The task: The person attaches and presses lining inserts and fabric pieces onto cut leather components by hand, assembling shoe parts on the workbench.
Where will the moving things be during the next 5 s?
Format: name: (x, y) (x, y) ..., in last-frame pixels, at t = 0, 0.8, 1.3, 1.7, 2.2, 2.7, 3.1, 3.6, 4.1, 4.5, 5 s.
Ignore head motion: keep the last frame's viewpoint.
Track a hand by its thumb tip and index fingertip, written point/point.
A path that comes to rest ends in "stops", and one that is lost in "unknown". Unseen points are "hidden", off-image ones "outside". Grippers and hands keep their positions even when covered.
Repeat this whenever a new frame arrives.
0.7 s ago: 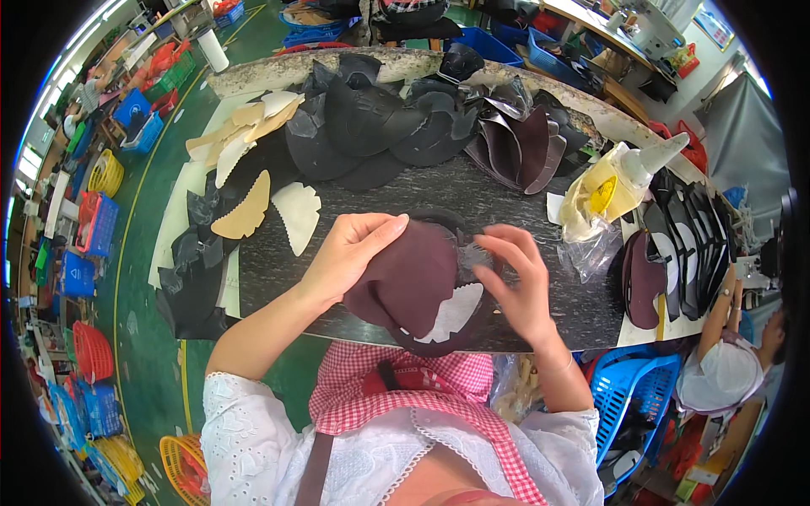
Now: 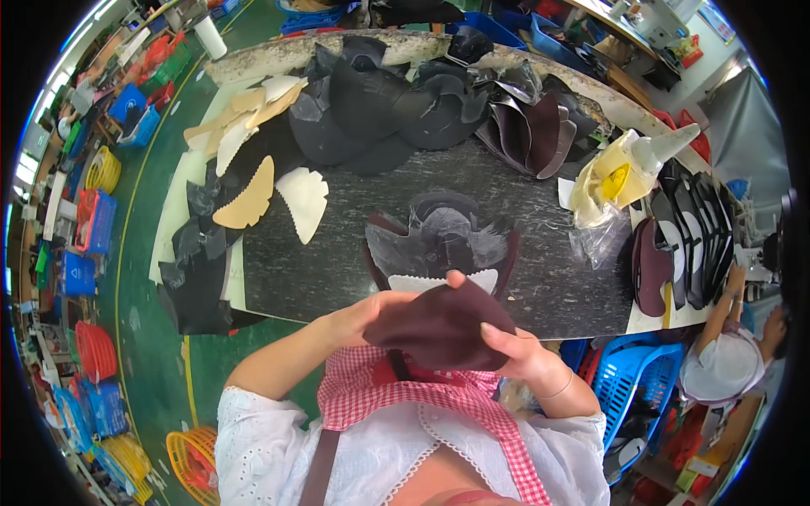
maroon fabric shoe piece: (440, 326) (465, 311) (450, 276) (453, 262) (451, 260) (441, 259) (458, 255) (457, 259) stops
left hand: (388, 307)/(441, 291) (392, 362)/(431, 311) (401, 298)/(424, 258) (403, 273)/(426, 240) (401, 269)/(431, 242) (381, 253)/(397, 215) (436, 304)/(464, 274) (430, 328)/(469, 276) (431, 326)/(469, 277) (428, 328)/(467, 275) (391, 310)/(424, 283)
right hand: (480, 331)/(441, 282) (519, 311)/(488, 279) (495, 268)/(491, 255) (492, 251)/(492, 228) (495, 260)/(486, 245) (444, 298)/(420, 276) (497, 251)/(499, 228) (504, 251)/(513, 244) (506, 252)/(515, 245) (509, 236)/(519, 223) (450, 343)/(451, 330)

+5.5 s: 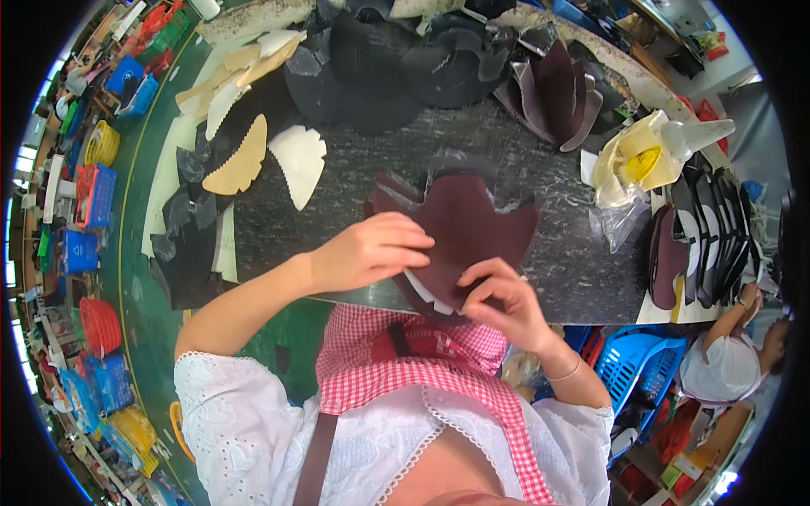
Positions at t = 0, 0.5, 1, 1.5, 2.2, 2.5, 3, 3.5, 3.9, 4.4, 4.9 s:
maroon fabric shoe piece: (461, 238) (495, 282) stops
black leather shoe piece: (458, 68) (455, 64) (445, 114) (500, 148) (457, 226) stops
bundle of small black pieces: hidden (489, 3) (489, 3) (489, 3) (406, 32) (392, 42) (493, 20) stops
tan serrated lining insert: (240, 162) (240, 162) (240, 162) (240, 162) (240, 162) (240, 162) (240, 162) (240, 162) (240, 162) (240, 162) (237, 117)
left hand: (400, 278)/(424, 264) (430, 123)/(441, 71) (390, 143)/(425, 105) (380, 116)/(384, 86) (398, 42)/(405, 24) (397, 40)/(405, 36) (435, 40)/(434, 14) (452, 359)/(461, 355) (444, 367)/(450, 362) (312, 193)/(318, 181) (237, 146)/(236, 126)
right hand: (468, 312)/(469, 309) (491, 129)/(479, 107) (487, 153)/(468, 123) (554, 232)/(548, 211) (501, 58)/(497, 57) (461, 54)/(462, 54) (536, 92)/(534, 83) (472, 360)/(469, 352) (462, 342)/(459, 329) (448, 314)/(451, 298) (482, 303)/(484, 299)

